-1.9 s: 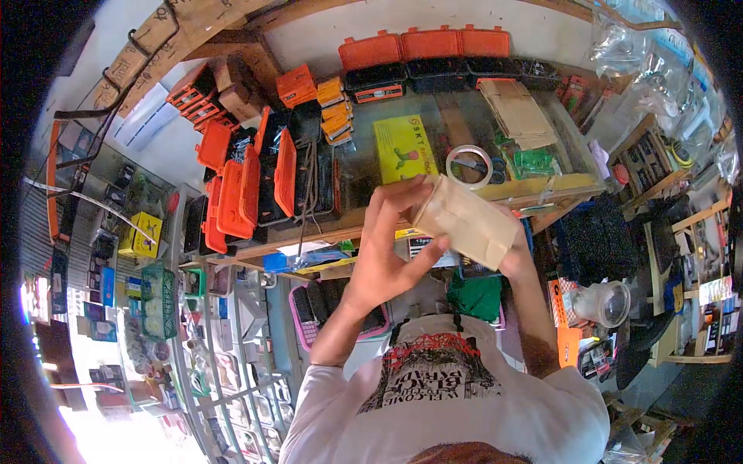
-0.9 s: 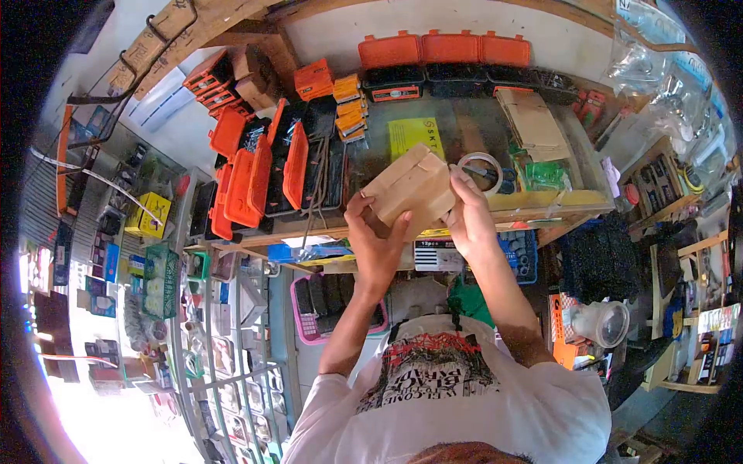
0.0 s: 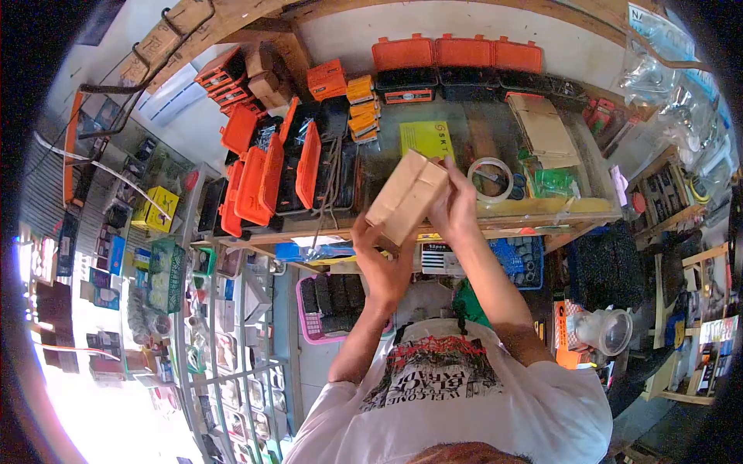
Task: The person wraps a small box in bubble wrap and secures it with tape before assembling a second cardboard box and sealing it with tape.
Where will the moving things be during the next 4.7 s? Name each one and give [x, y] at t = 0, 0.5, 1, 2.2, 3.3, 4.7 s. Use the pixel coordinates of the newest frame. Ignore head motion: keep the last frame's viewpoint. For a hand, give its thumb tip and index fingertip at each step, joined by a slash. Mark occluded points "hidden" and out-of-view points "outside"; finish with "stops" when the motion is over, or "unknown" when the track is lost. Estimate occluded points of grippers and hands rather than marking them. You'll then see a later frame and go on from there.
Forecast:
small brown cardboard box: [407, 197] [394, 197] [406, 183] [409, 172] stops
roll of clear tape: [490, 180] [490, 180] [490, 180] [488, 179] [453, 221] [348, 308]
left hand: [410, 234]/[376, 221] [400, 227]/[364, 219] [405, 214]/[384, 203] [406, 215]/[381, 180] [457, 260]/[457, 220] [358, 315]/[325, 308]
right hand: [447, 157]/[435, 154] [423, 158]/[413, 155] [436, 199]/[440, 173] [489, 206]/[487, 191] [463, 256]/[465, 227] [390, 317]/[387, 303]

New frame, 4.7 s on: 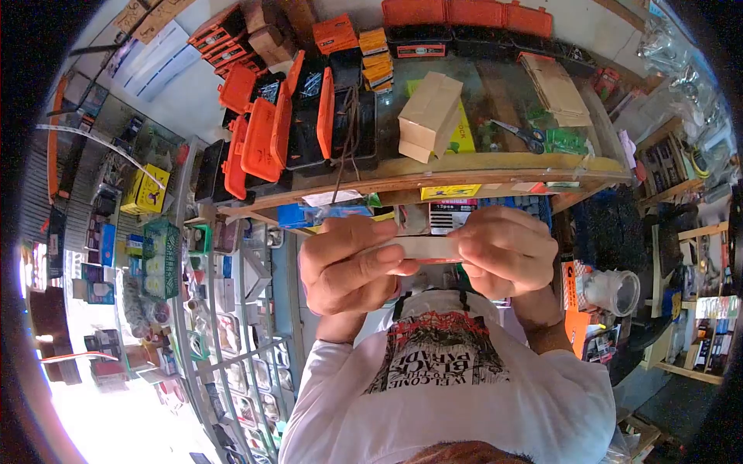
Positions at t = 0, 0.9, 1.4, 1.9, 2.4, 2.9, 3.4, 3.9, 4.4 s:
roll of clear tape: [420, 248] [366, 290] [381, 310] [397, 298] [402, 297] [384, 295] [380, 295] [369, 283] [369, 279]
left hand: [425, 259]/[391, 251] [333, 288]/[324, 258] [375, 323]/[350, 299] [389, 320]/[363, 289] [387, 318]/[364, 288] [371, 306]/[345, 281] [363, 304]/[348, 276] [356, 290]/[346, 259] [353, 284]/[346, 257]
right hand: [459, 259]/[458, 242] [401, 310]/[414, 308] [407, 337]/[421, 334] [414, 328]/[438, 320] [419, 321]/[441, 315] [404, 332]/[420, 319] [399, 306]/[412, 310] [398, 295]/[414, 303] [387, 299]/[402, 296]

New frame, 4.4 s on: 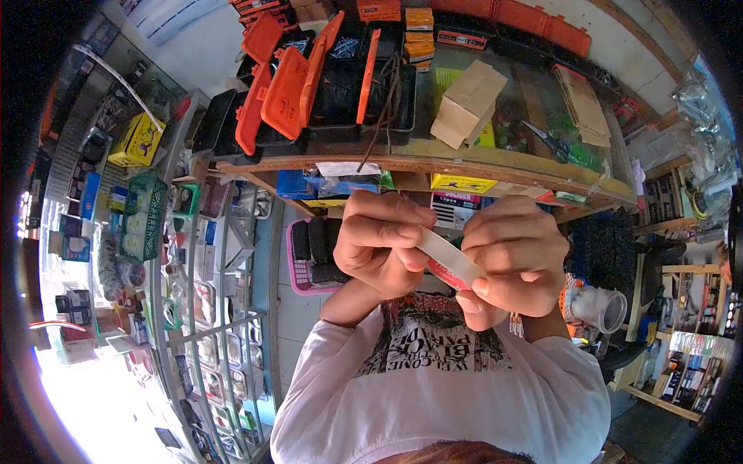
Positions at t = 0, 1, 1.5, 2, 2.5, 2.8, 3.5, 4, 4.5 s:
roll of clear tape: [449, 260] [436, 251] [434, 293] [443, 301] [439, 279] [435, 270] [417, 308] [416, 329] [427, 323]
left hand: [415, 266]/[403, 232] [395, 209]/[412, 178] [408, 259]/[428, 236] [440, 267]/[446, 251] [438, 254]/[454, 225] [448, 224]/[459, 205] [461, 272]/[471, 263] [461, 321]/[487, 305] [467, 316]/[491, 300]
right hand: [450, 287]/[477, 283] [426, 345]/[440, 264] [403, 346]/[427, 297] [413, 344]/[427, 305] [446, 330]/[427, 307] [447, 308]/[424, 296] [432, 348]/[424, 324] [439, 346]/[434, 356] [447, 343]/[448, 348]

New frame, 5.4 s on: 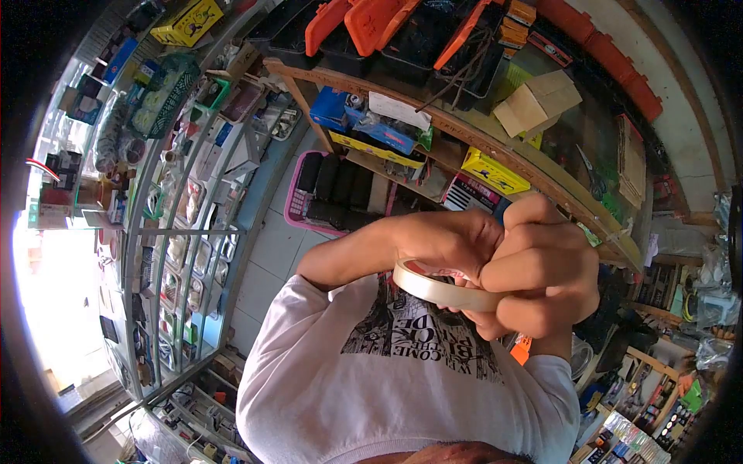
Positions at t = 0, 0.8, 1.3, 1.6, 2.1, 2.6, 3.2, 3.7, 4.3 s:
roll of clear tape: [448, 283] [449, 282] [442, 292] [434, 298] [425, 297] [482, 241] [476, 273] [474, 284] [448, 285]
left hand: [480, 292]/[503, 288] [490, 290]/[509, 283] [499, 291]/[509, 280] [492, 302]/[511, 290] [490, 296]/[512, 282] [476, 245]/[461, 198] [462, 297]/[458, 252] [459, 312]/[460, 268] [430, 312]/[427, 272]
right hand: [462, 320]/[489, 314] [469, 320]/[501, 308] [464, 323]/[506, 307] [452, 331]/[488, 327] [442, 334]/[477, 327] [462, 284]/[503, 264] [457, 303]/[500, 298] [450, 327]/[493, 314] [429, 317]/[463, 316]

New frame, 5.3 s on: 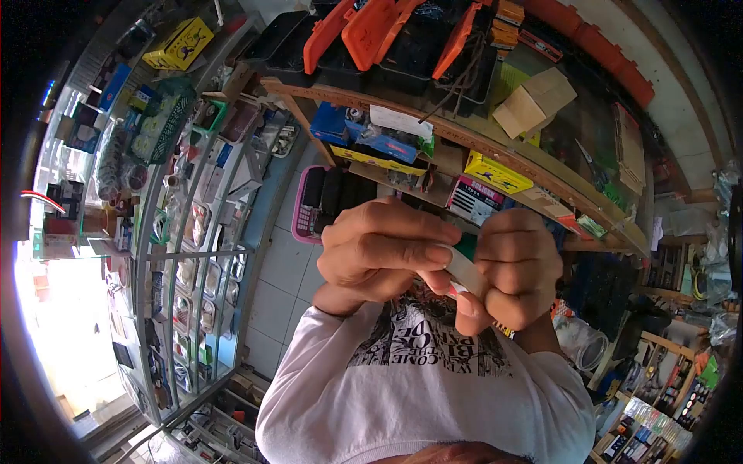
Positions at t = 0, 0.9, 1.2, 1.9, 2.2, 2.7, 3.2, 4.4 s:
roll of clear tape: [461, 273] [508, 295] [529, 295] [489, 294] [462, 307] [442, 294] [440, 291] [425, 235]
left hand: [454, 288]/[442, 251] [504, 296]/[498, 269] [520, 299]/[519, 272] [484, 299]/[480, 263] [460, 291]/[455, 266] [436, 254]/[432, 242] [445, 258]/[434, 228] [402, 185]/[401, 164]
right hand: [455, 300]/[486, 298] [482, 325]/[528, 308] [508, 325]/[551, 313] [504, 336]/[539, 299] [507, 348]/[531, 380] [480, 284]/[515, 347] [490, 285]/[524, 328] [483, 214]/[499, 235]

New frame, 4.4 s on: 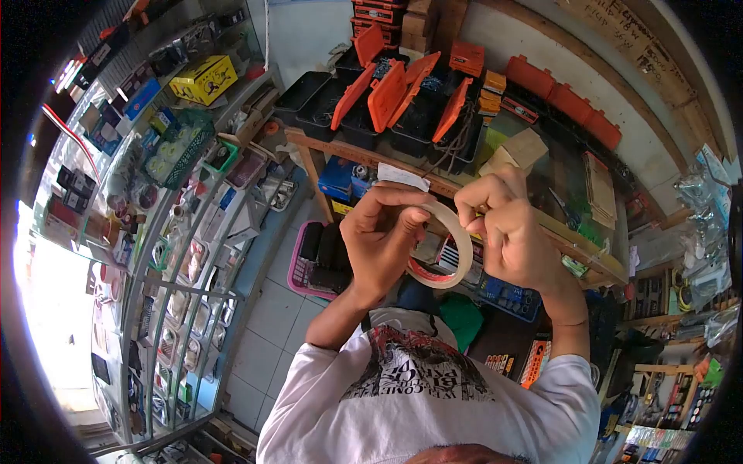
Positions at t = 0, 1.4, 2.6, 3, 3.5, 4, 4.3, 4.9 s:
roll of clear tape: [437, 245] [478, 357] [458, 389] [475, 384] [475, 367] [481, 335] [577, 248] [600, 190]
dark-handled scissors: [567, 210] [567, 210] [567, 210] [567, 210] [567, 210] [564, 210] [561, 213] [599, 210]
left hand: [422, 208]/[420, 196] [484, 346]/[478, 330] [454, 374]/[456, 371] [474, 363]/[482, 360] [468, 385]/[478, 335] [475, 355]/[499, 297] [560, 279]/[603, 218] [592, 215]/[617, 161]
right hand: [475, 230]/[488, 239] [484, 342]/[490, 336] [465, 379]/[460, 364] [476, 382]/[470, 359] [515, 335]/[509, 321] [578, 223]/[581, 201] [578, 212]/[573, 203] [598, 223]/[597, 206]

